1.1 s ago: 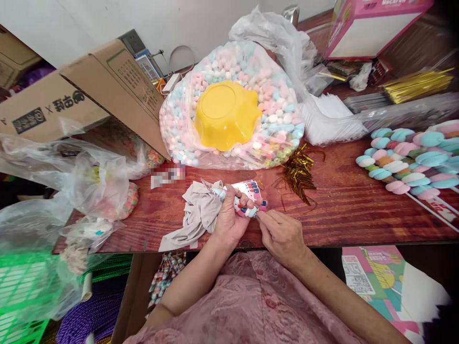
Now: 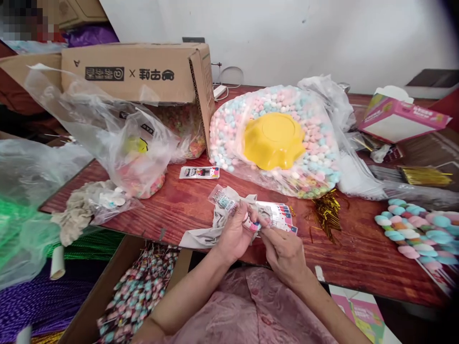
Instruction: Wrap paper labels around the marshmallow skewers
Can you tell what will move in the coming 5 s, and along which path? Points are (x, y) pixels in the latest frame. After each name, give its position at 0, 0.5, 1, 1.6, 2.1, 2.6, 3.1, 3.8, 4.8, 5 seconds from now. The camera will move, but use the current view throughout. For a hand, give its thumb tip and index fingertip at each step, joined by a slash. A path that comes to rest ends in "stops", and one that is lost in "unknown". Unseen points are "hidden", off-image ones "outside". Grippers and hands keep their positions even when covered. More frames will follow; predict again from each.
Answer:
marshmallow skewer in printed clear sleeve: (245, 218) (242, 215) (255, 212) (292, 259) (305, 252) (317, 245) (302, 221) (282, 205) (308, 215) (311, 219)
gold twist tie: hidden hidden hidden hidden hidden hidden hidden hidden (285, 219) (295, 236)
left hand: (245, 201)/(251, 211) (248, 201)/(250, 210) (280, 218)/(282, 233) (305, 282)/(288, 282) (288, 256)/(283, 258) (306, 256)/(295, 268) (286, 230)/(281, 243) (276, 220)/(272, 233) (293, 230)/(285, 244) (292, 229)/(286, 244)
right hand: (266, 235)/(258, 237) (267, 241)/(262, 245) (271, 235)/(270, 250) (295, 257)/(284, 252) (297, 251)/(296, 255) (317, 255)/(303, 245) (315, 219)/(306, 218) (309, 214)/(306, 219) (298, 236)/(285, 225) (299, 241)/(301, 231)

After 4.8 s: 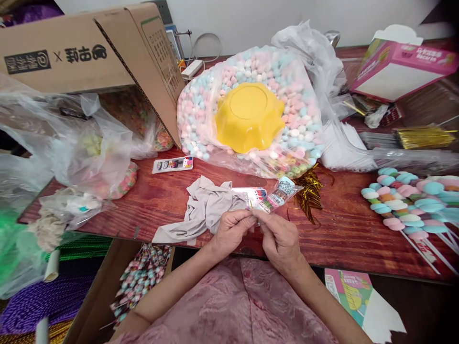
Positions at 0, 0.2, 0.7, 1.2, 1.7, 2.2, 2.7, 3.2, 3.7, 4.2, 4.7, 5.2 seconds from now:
marshmallow skewer in printed clear sleeve: (274, 200) (276, 203) (292, 234) (298, 315) (292, 328) (296, 305) (264, 250) (228, 231) hidden hidden hidden hidden
gold twist tie: (251, 206) (260, 224) (265, 225) hidden hidden hidden (266, 201) (226, 224) hidden hidden hidden hidden
left hand: (256, 217)/(251, 232) (256, 217)/(251, 232) (269, 235)/(256, 250) (269, 285)/(265, 281) (264, 292)/(261, 286) (263, 258)/(262, 249) unknown
right hand: (263, 222)/(249, 213) (265, 227)/(265, 218) (264, 239)/(269, 245) (288, 284)/(267, 277) (279, 286)/(265, 280) (282, 270)/(272, 261) (273, 214)/(270, 223) (239, 228)/(236, 234) (239, 257)/(231, 261) outside outside unknown

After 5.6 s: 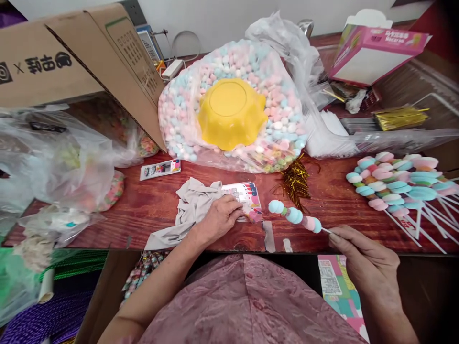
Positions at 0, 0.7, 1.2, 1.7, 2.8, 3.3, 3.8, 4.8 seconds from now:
pastel marshmallow skewer: (296, 217) (291, 217) (248, 183) (248, 188) (291, 221) (293, 231) (303, 228) (290, 229)
printed clear wrapper sleeve: (240, 210) (241, 213) (245, 210) (245, 211) (247, 212) (253, 216) stops
left hand: (243, 210)/(244, 214) (243, 211)/(244, 216) (253, 205)/(249, 213) (241, 217)/(246, 220) (248, 215)/(247, 218) (250, 218)/(250, 222) (246, 217)/(248, 219) (249, 217)/(253, 219)
right hand: (327, 237)/(329, 234) (327, 235)/(330, 231) (269, 213)/(261, 210) (270, 211)/(265, 212) (330, 245)/(321, 240) (357, 262)/(332, 256) (348, 249)/(341, 244) (340, 257)/(324, 250)

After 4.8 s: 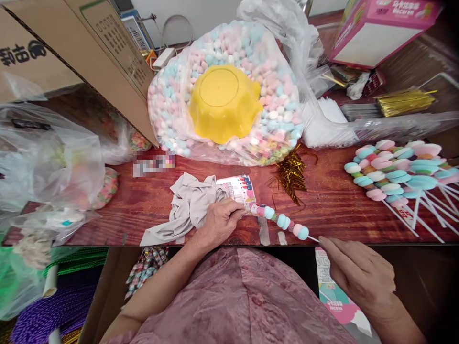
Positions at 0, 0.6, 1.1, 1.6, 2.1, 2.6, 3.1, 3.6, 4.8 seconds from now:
pastel marshmallow skewer: (284, 222) (280, 224) (275, 220) (258, 226) (256, 225) (257, 236) (254, 236) (247, 235) (246, 227)
printed clear wrapper sleeve: (247, 208) (246, 212) (246, 210) (241, 220) (239, 225) (236, 231) (232, 239) (232, 236) (234, 224)
left hand: (243, 211)/(247, 213) (246, 217)/(250, 218) (254, 227)/(254, 208) (251, 229)/(247, 222) (251, 234)/(254, 218) (257, 255)/(269, 218) (249, 269)/(251, 250) (249, 257)/(251, 238) (246, 250)/(246, 231)
right hand: (333, 248)/(318, 242) (331, 245)/(315, 238) (318, 238)/(307, 236) (311, 243)/(293, 238) (302, 230)/(291, 234) (302, 232)/(290, 236) (307, 233)/(290, 235) (292, 236)/(277, 238) (280, 232)/(278, 241)

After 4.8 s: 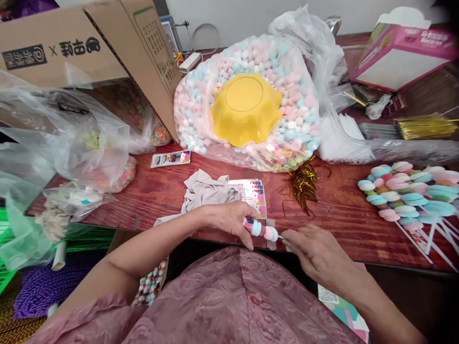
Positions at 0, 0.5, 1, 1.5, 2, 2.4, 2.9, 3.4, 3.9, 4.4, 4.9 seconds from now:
pastel marshmallow skewer: (256, 228) (250, 203) (226, 201) (219, 200) (232, 200) (232, 200) (229, 194) (229, 198) (233, 200) stops
printed clear wrapper sleeve: (245, 224) (234, 176) (207, 178) (198, 180) (217, 181) (215, 181) (212, 175) (214, 179) (218, 184) stops
left hand: (256, 250)/(256, 231) (225, 163)/(245, 163) (203, 154)/(218, 170) (189, 164)/(211, 177) (215, 164)/(226, 186) (215, 171)/(229, 188) (205, 177)/(229, 176) (215, 164)/(219, 174) (218, 170)/(226, 180) (221, 173)/(230, 184) (218, 173)/(229, 187)
right hand: (290, 237)/(286, 246) (268, 227)/(264, 240) (249, 229)/(240, 224) (239, 220)/(240, 232) (260, 222)/(251, 213) (247, 220)/(244, 227) (245, 217)/(242, 224) (247, 223)/(242, 223) (257, 223)/(248, 216) (252, 223)/(245, 223) (251, 222)/(245, 227)

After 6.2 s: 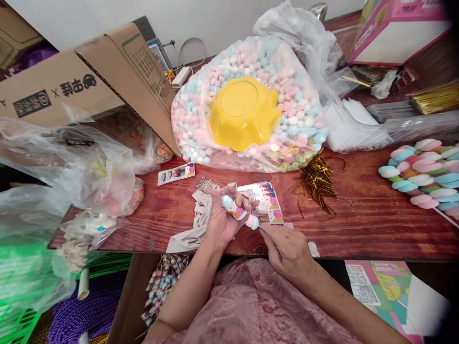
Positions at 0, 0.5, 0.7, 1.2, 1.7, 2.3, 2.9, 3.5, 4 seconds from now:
pastel marshmallow skewer: (240, 212) (241, 205) (241, 204) (243, 205) (239, 209) (240, 209) (237, 207) (238, 211) (213, 220)
printed clear wrapper sleeve: (224, 200) (224, 191) (223, 192) (223, 194) (219, 198) (224, 198) (224, 196) (223, 203) (197, 212)
left hand: (214, 186)/(236, 195) (217, 186)/(238, 188) (234, 193)/(245, 198) (236, 195)/(253, 205) (224, 202)/(233, 190) (231, 192)/(237, 202) (227, 206)/(240, 196) (225, 192)/(231, 202) (206, 206)/(219, 218)
right hand: (268, 233)/(257, 228) (260, 222)/(258, 229) (264, 221)/(257, 222) (271, 222)/(259, 218) (263, 222)/(267, 238) (267, 226)/(256, 226) (257, 227)/(259, 238) (260, 224)/(261, 236) (235, 234)/(238, 244)

